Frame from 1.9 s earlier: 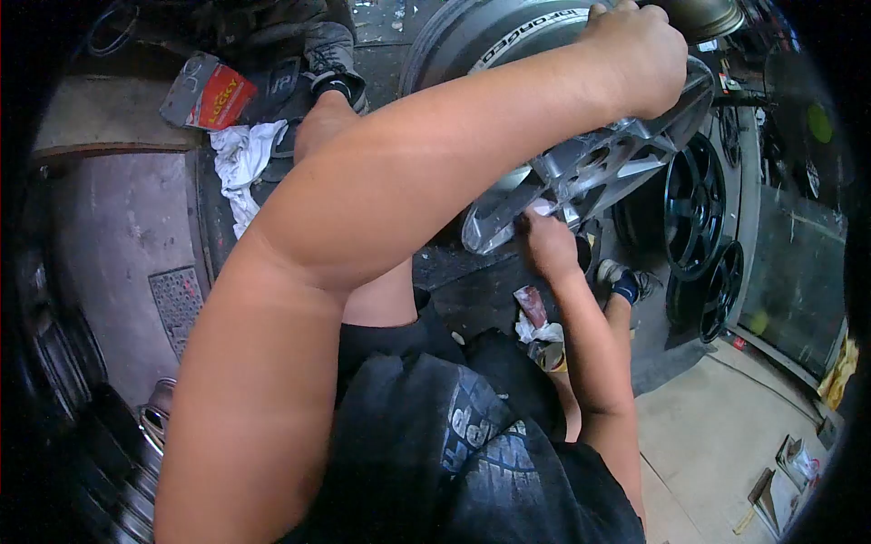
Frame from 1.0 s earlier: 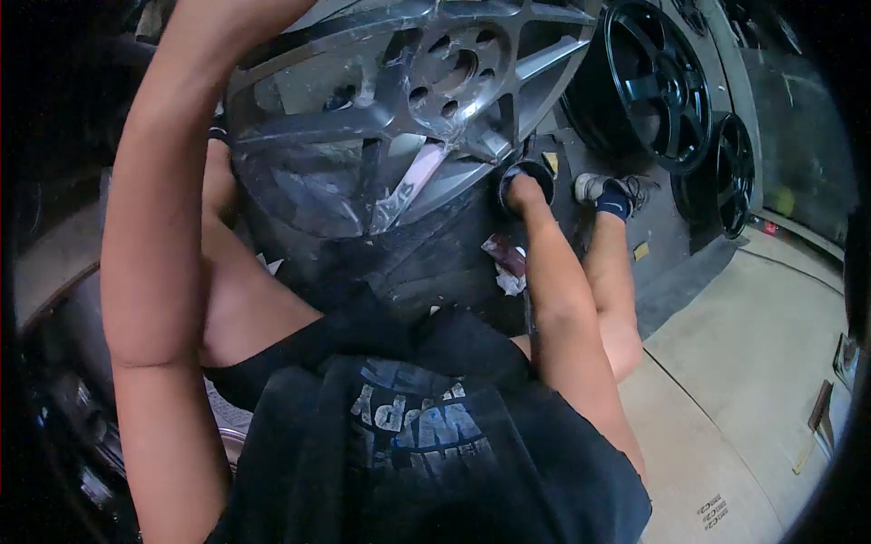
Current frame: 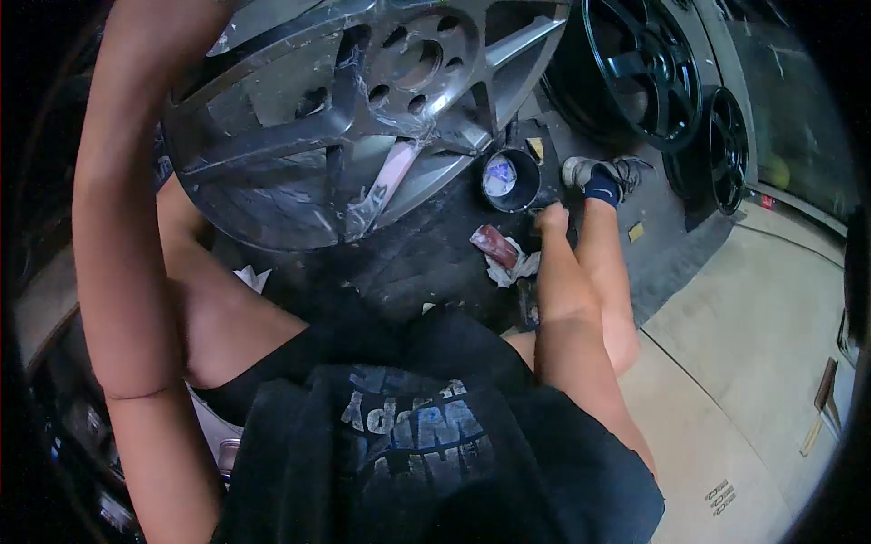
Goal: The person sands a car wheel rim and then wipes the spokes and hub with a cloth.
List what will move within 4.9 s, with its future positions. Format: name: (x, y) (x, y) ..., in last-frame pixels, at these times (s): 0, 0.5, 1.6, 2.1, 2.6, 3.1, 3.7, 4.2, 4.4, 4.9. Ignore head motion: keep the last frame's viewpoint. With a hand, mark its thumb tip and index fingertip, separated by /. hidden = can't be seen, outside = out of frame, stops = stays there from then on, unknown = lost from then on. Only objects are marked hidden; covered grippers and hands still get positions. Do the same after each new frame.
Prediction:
silver star-spoke wheel rim: (401, 75) (349, 91) (232, 148) (224, 141) (247, 136) (221, 139) (240, 131) (203, 139) (216, 132) (208, 133)
dark sandpaper piece: (543, 201) (517, 172) (374, 190) (371, 199) (380, 165) (376, 153) (375, 158) (388, 163) (381, 157) (368, 195)
right hand: (544, 210)/(547, 210) (518, 175)/(524, 164) (401, 189)/(383, 173) (393, 226)/(368, 201) (409, 181)/(384, 155) (403, 180)/(387, 156) (396, 178)/(382, 154) (407, 183)/(393, 160) (401, 180)/(389, 157) (393, 216)/(375, 191)

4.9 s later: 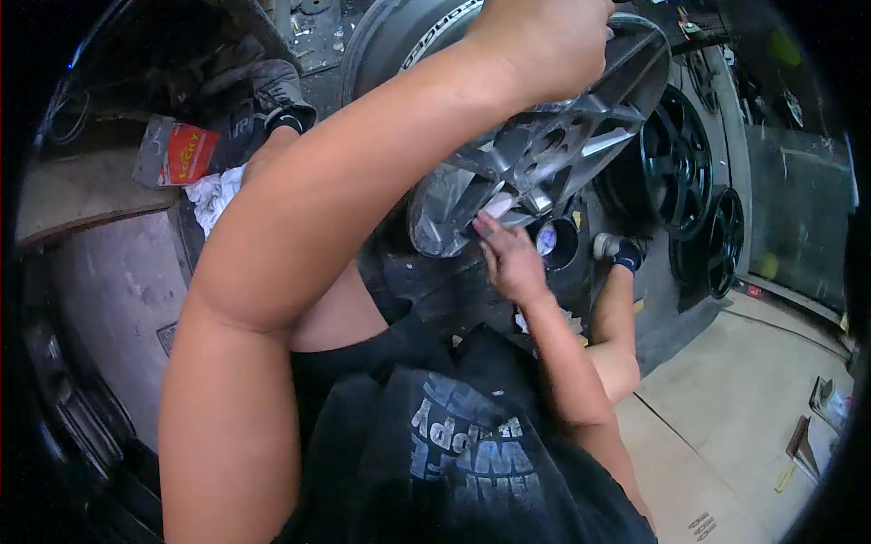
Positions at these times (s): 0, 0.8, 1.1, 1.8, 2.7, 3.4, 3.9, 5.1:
silver star-spoke wheel rim: (544, 136) (534, 126) (533, 126) (536, 127) (503, 107) (445, 153) (444, 160) (444, 160)
dark sandpaper piece: (483, 220) (506, 193) (507, 193) (483, 213) (538, 242) (587, 224) (528, 222) (519, 218)
left hand: (604, 26)/(593, 26) (571, 5)/(566, 7) (567, 1)/(562, 3) (586, 7)/(575, 4) outside (355, 180)/(353, 181) (461, 103)/(466, 75) (477, 189)/(505, 147)
right hand: (492, 244)/(484, 220) (512, 223)/(504, 202) (512, 218)/(503, 199) (493, 235)/(487, 214) (542, 257)/(536, 242) (586, 242)/(588, 221) (520, 249)/(524, 220) (518, 235)/(523, 210)

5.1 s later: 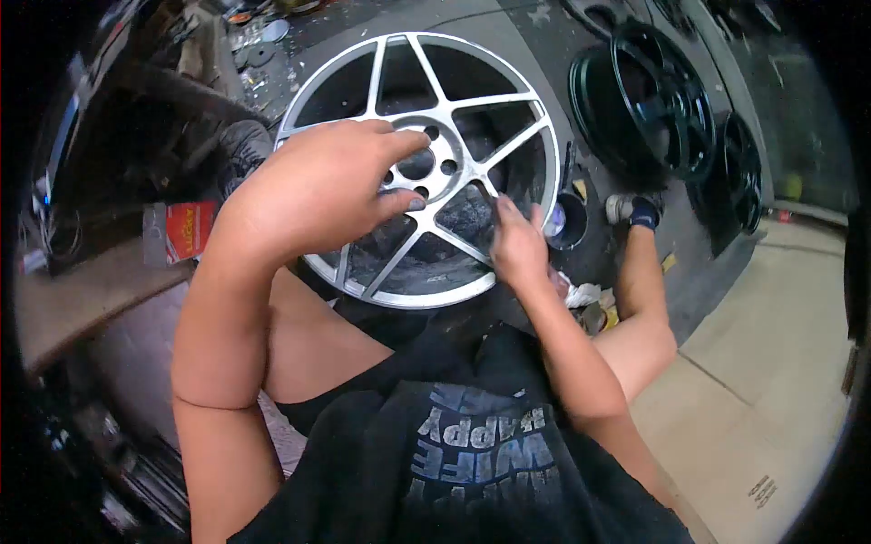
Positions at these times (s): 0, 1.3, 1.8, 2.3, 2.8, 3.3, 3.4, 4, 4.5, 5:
dark sandpaper piece: (499, 205) (484, 220) (462, 185) (469, 194) (510, 191) (485, 192) (506, 194) (474, 169) (600, 216) (551, 156)
left hand: (399, 197)/(419, 143) (427, 218)/(435, 168) (384, 204)/(389, 165) (378, 222)/(382, 189) (374, 215)/(378, 177) (394, 215)/(395, 180) (382, 220)/(385, 182) (413, 201)/(419, 161) (337, 159)/(324, 118) (308, 193)/(292, 203)
right hand: (503, 224)/(502, 196) (510, 215)/(507, 201) (475, 182)/(489, 175) (487, 199)/(502, 186) (495, 206)/(511, 195) (478, 180)/(500, 171) (490, 197)/(513, 187) (475, 178)/(500, 168) (594, 202)/(590, 202) (553, 143)/(547, 141)

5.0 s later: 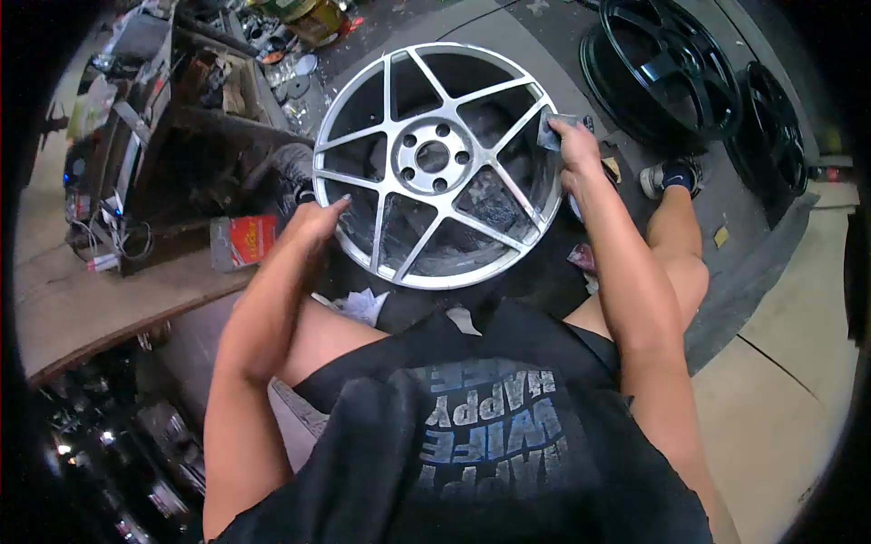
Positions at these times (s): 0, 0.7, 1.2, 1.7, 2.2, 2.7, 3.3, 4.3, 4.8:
silver star-spoke wheel rim: (434, 160) (461, 155) (468, 158) (460, 159) (466, 159) (469, 158) (466, 156) (433, 154) (433, 154)
dark sandpaper piece: (555, 131) (583, 162) (587, 162) (567, 161) (572, 164) (579, 163) (577, 162) (463, 241) (575, 201)
left hand: (345, 195)/(335, 206) (448, 228)/(475, 222) (447, 253)/(464, 255) (446, 222)/(474, 222) (447, 211)/(474, 209) (456, 206)/(471, 208) (483, 197)/(480, 188) (298, 119)/(297, 96) (295, 173)/(295, 134)
right hand: (552, 117)/(549, 117) (586, 175)/(587, 165) (590, 168)/(597, 153) (574, 171)/(571, 161) (576, 172)/(572, 176) (585, 171)/(577, 166) (583, 172)/(579, 173) (465, 240)/(473, 241) (569, 207)/(575, 190)

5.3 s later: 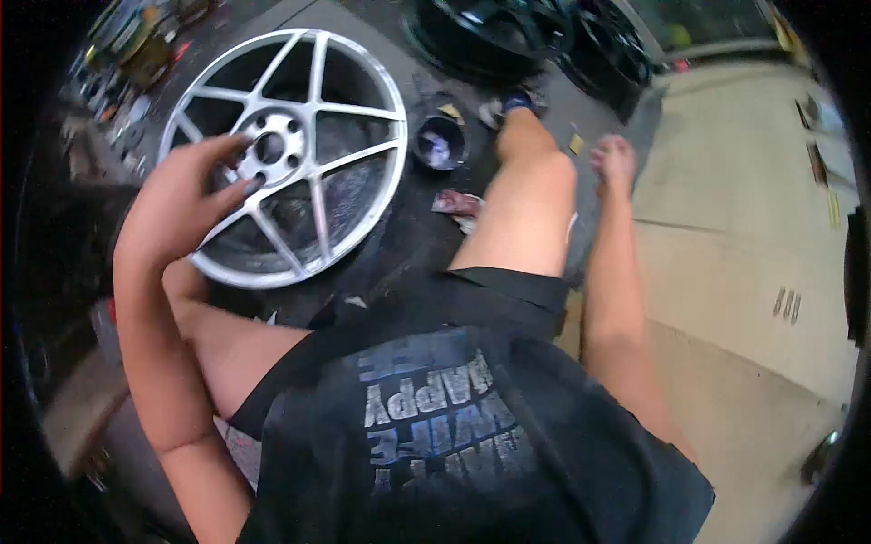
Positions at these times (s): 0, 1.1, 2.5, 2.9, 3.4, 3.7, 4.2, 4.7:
large white cloth: hidden hidden (218, 364) (136, 409) hidden (80, 323) (119, 275) (439, 109)
left hand: (236, 187)/(242, 141) (245, 173)/(249, 146) (196, 377)/(198, 376) (121, 449)/(110, 435) unknown
right hand: (609, 136)/(605, 137) (562, 234)/(562, 236) (593, 121)/(603, 114) (449, 33)/(443, 13) (55, 378)/(46, 352) unknown

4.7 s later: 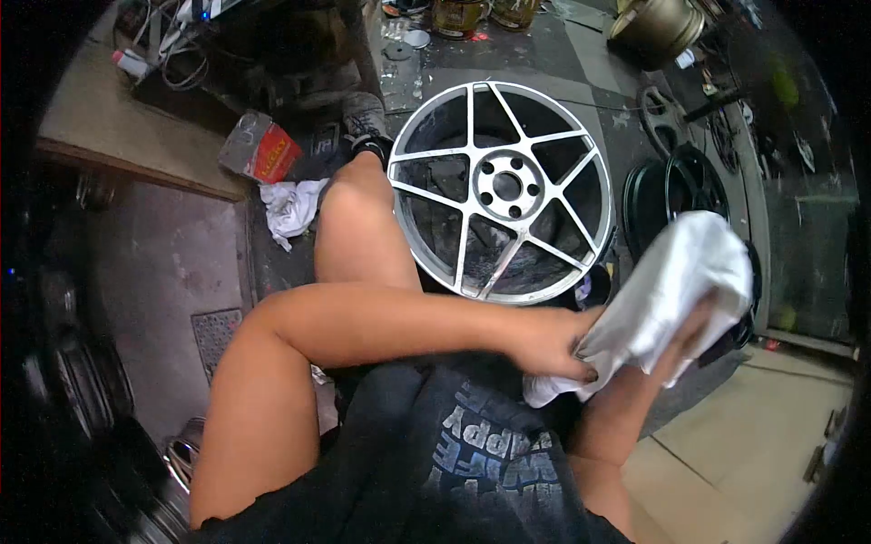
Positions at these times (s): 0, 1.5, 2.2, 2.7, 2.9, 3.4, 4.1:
large white cloth: (667, 292) (540, 197) (517, 221) (479, 173) (451, 161) (439, 108) (533, 116)
left hand: (587, 372)/(618, 309) (525, 267)/(523, 259) (501, 288)/(506, 277) (472, 260)/(471, 254) (449, 245)/(448, 242) (433, 178)/(429, 169) (506, 160)/(509, 135)
right hand: (643, 241)/(644, 223) (524, 206)/(527, 206) (505, 237)/(509, 223) (458, 190)/(464, 170) (428, 195)/(432, 179) (404, 139)/(404, 129) (513, 98)/(514, 92)

